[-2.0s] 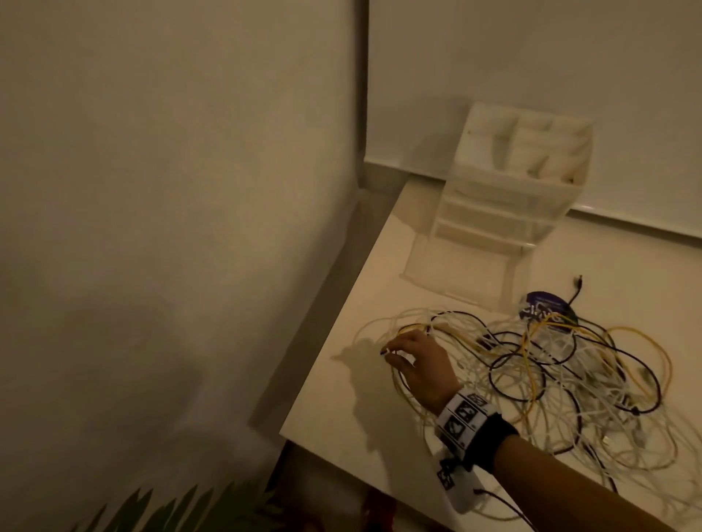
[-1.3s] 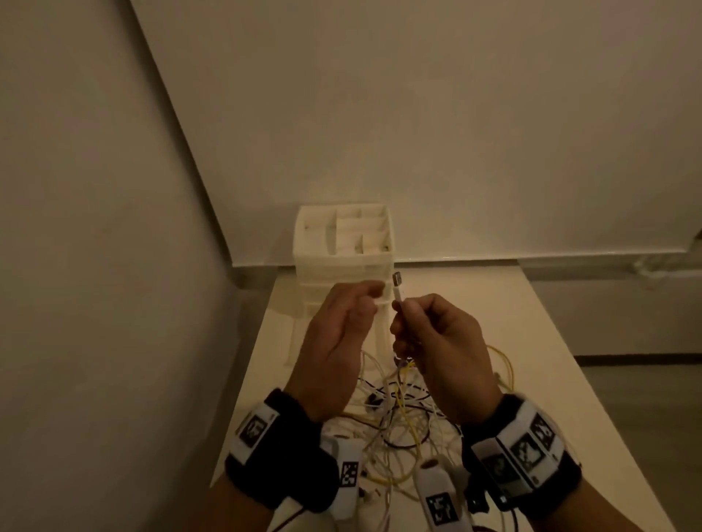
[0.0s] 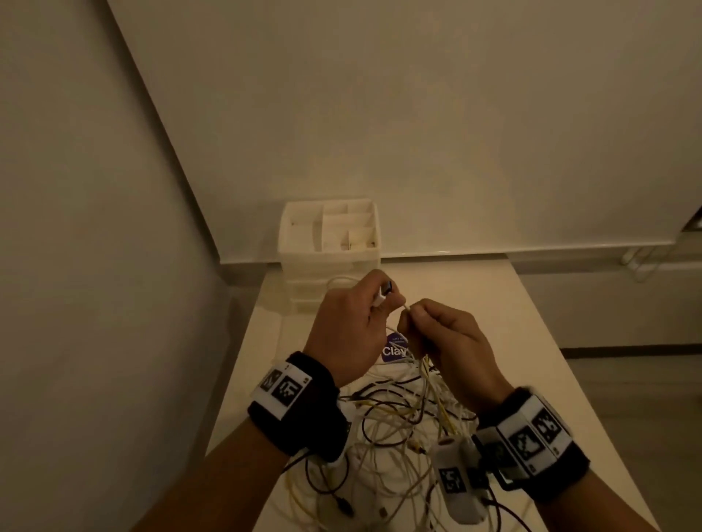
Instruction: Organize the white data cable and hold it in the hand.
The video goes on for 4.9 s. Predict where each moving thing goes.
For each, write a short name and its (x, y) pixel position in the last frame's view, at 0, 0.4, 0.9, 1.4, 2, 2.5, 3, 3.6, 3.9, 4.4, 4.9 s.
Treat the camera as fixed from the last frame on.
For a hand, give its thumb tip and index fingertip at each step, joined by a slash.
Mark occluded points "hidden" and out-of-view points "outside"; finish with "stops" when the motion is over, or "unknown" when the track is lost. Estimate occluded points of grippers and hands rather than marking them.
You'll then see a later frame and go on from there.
white data cable: (393, 299) (338, 201) (392, 301) (365, 212) (340, 241) hidden hidden (250, 432) (253, 403) (333, 353) (361, 327)
white data cable: hidden hidden hidden hidden hidden outside outside outside outside (389, 401) (375, 333)
left hand: (401, 290)/(394, 299) (303, 152)/(308, 163) (411, 301)/(407, 302) (373, 205)/(367, 215) (334, 244)/(338, 246) unknown
right hand: (414, 306)/(405, 334) (411, 329)/(407, 355) (429, 298)/(437, 329) (412, 338)/(405, 360) (438, 373)/(425, 371) unknown

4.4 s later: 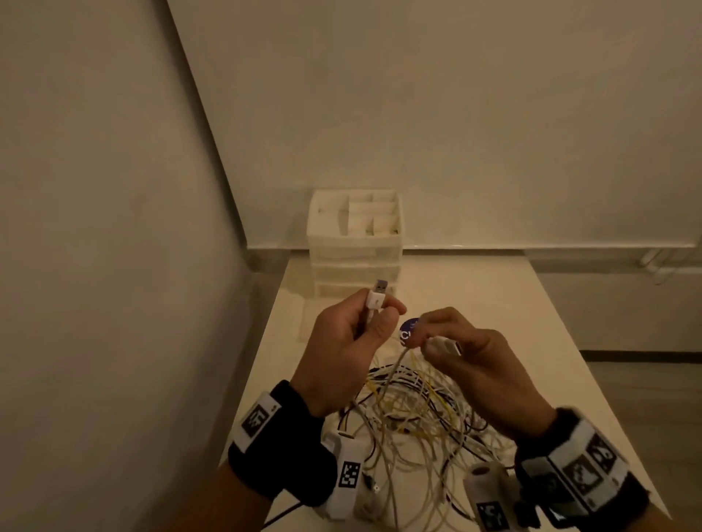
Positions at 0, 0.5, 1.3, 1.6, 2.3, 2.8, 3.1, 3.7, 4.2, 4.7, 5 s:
white data cable: (375, 301) (399, 283) (433, 298) (409, 252) (435, 302) (325, 199) (405, 261) (408, 295) (373, 314) (327, 339) (290, 359)
white data cable: (422, 346) (412, 287) (438, 306) (439, 281) (439, 310) (388, 266) (424, 308) (433, 331) (396, 341) (345, 353) (303, 364)
left hand: (392, 308)/(402, 310) (413, 285)/(415, 310) (451, 306)/(440, 321) (420, 261)/(427, 277) (445, 308)/(435, 321) (341, 199)/(346, 221) (420, 267)/(418, 233) (425, 307)/(419, 316) unknown
right hand: (425, 338)/(411, 341) (409, 322)/(398, 329) (448, 309)/(463, 342) (455, 304)/(446, 337) (445, 311)/(445, 342) (456, 350)/(453, 381) (455, 331)/(459, 358) (457, 370)/(443, 392) unknown

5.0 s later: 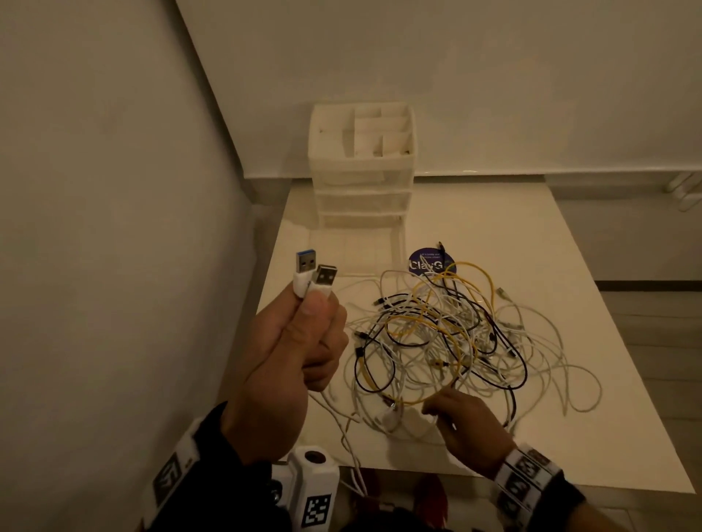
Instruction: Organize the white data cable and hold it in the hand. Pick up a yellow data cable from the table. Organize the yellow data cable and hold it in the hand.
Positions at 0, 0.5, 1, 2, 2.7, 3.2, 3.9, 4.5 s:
white data cable: (305, 281) (268, 275) (384, 229) (486, 195) (300, 79) (479, 227) (473, 224) (391, 133)
white data cable: (321, 285) (284, 276) (398, 231) hidden hidden hidden hidden hidden
white data cable: hidden hidden (429, 301) (502, 201) (399, 257) (486, 239) (477, 244) (439, 205)
left hand: (335, 294)/(321, 341) (286, 283)/(278, 333) (395, 234)/(396, 273) (495, 198)/(502, 220) (307, 87)/(336, 127) (481, 235)/(477, 252) (478, 227)/(492, 216) (402, 142)/(416, 144)
right hand: (439, 419)/(421, 417) (391, 404)/(381, 393) (434, 303)/(439, 307) (492, 233)/(473, 239) (451, 309)/(451, 332) (498, 249)/(486, 276) (482, 272)/(513, 299) (478, 286)/(482, 313)

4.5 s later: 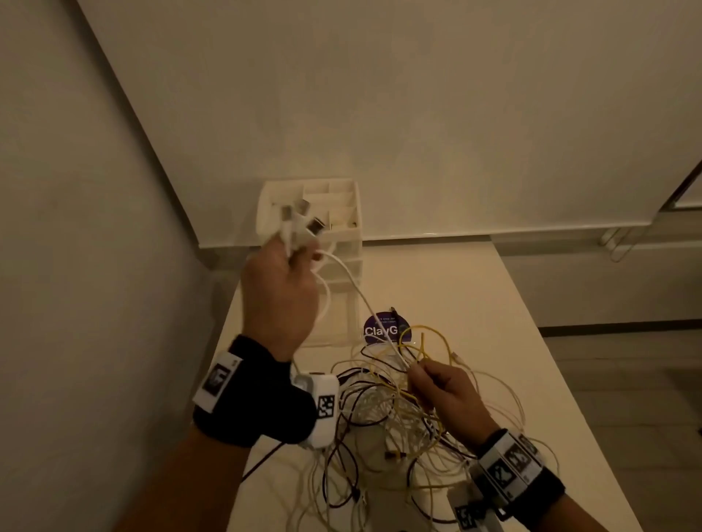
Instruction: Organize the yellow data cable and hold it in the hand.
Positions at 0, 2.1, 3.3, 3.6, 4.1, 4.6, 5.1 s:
white data cable: (298, 233) hidden (361, 349) (397, 367) (401, 347) (417, 318) (305, 270)
white data cable: hidden hidden hidden (484, 525) (485, 489) (438, 312) (359, 353)

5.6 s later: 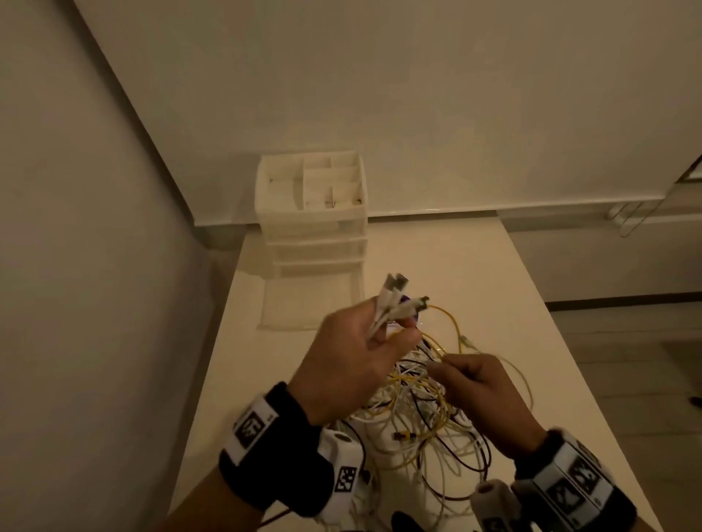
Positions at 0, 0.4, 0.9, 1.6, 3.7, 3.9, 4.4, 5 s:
white data cable: (389, 305) (427, 322) (315, 273) (350, 255) (293, 328) (342, 379) (282, 351) (311, 371)
white data cable: (412, 329) (449, 330) (379, 333) (418, 305) hidden hidden hidden hidden
left hand: (417, 334)/(415, 332) (444, 334)/(449, 323) (354, 286)/(348, 287) (375, 266)/(378, 283) (298, 343)/(286, 389) (352, 395)/(341, 440) (287, 396)/(284, 427) (323, 391)/(311, 415)
right hand: (424, 363)/(463, 394) (450, 330)/(470, 373) (461, 353)/(477, 394) (474, 341)/(459, 365) outside/(466, 516) outside/(334, 442) outside outside

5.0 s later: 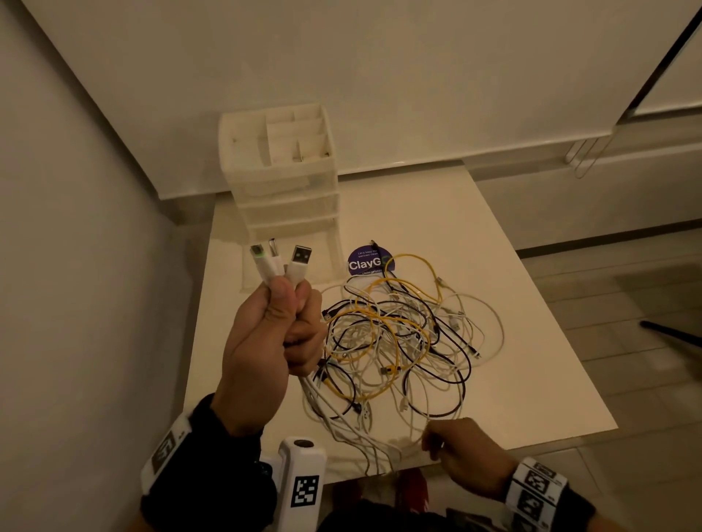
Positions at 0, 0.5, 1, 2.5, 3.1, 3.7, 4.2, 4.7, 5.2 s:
white data cable: (280, 271) (287, 262) (311, 251) (361, 242) (304, 210) (253, 236) (248, 192) (334, 230) (200, 143)
white data cable: hidden hidden (430, 413) (402, 243) (336, 310) (325, 330) (338, 236) (369, 265) (321, 202)
left hand: (290, 278)/(285, 318) (303, 267)/(290, 314) (329, 255)/(311, 302) (368, 248)/(384, 278) (319, 213)/(328, 249) (296, 252)/(284, 254) (286, 197)/(285, 225) (358, 237)/(357, 212) (236, 134)/(255, 171)
right hand: (448, 451)/(421, 450) (409, 451)/(417, 449) (462, 452)/(453, 445) (383, 257)/(386, 270) (338, 343)/(345, 320) (398, 324)/(410, 354) (398, 266)/(400, 306) (387, 264)/(405, 298) (397, 250)/(400, 284)

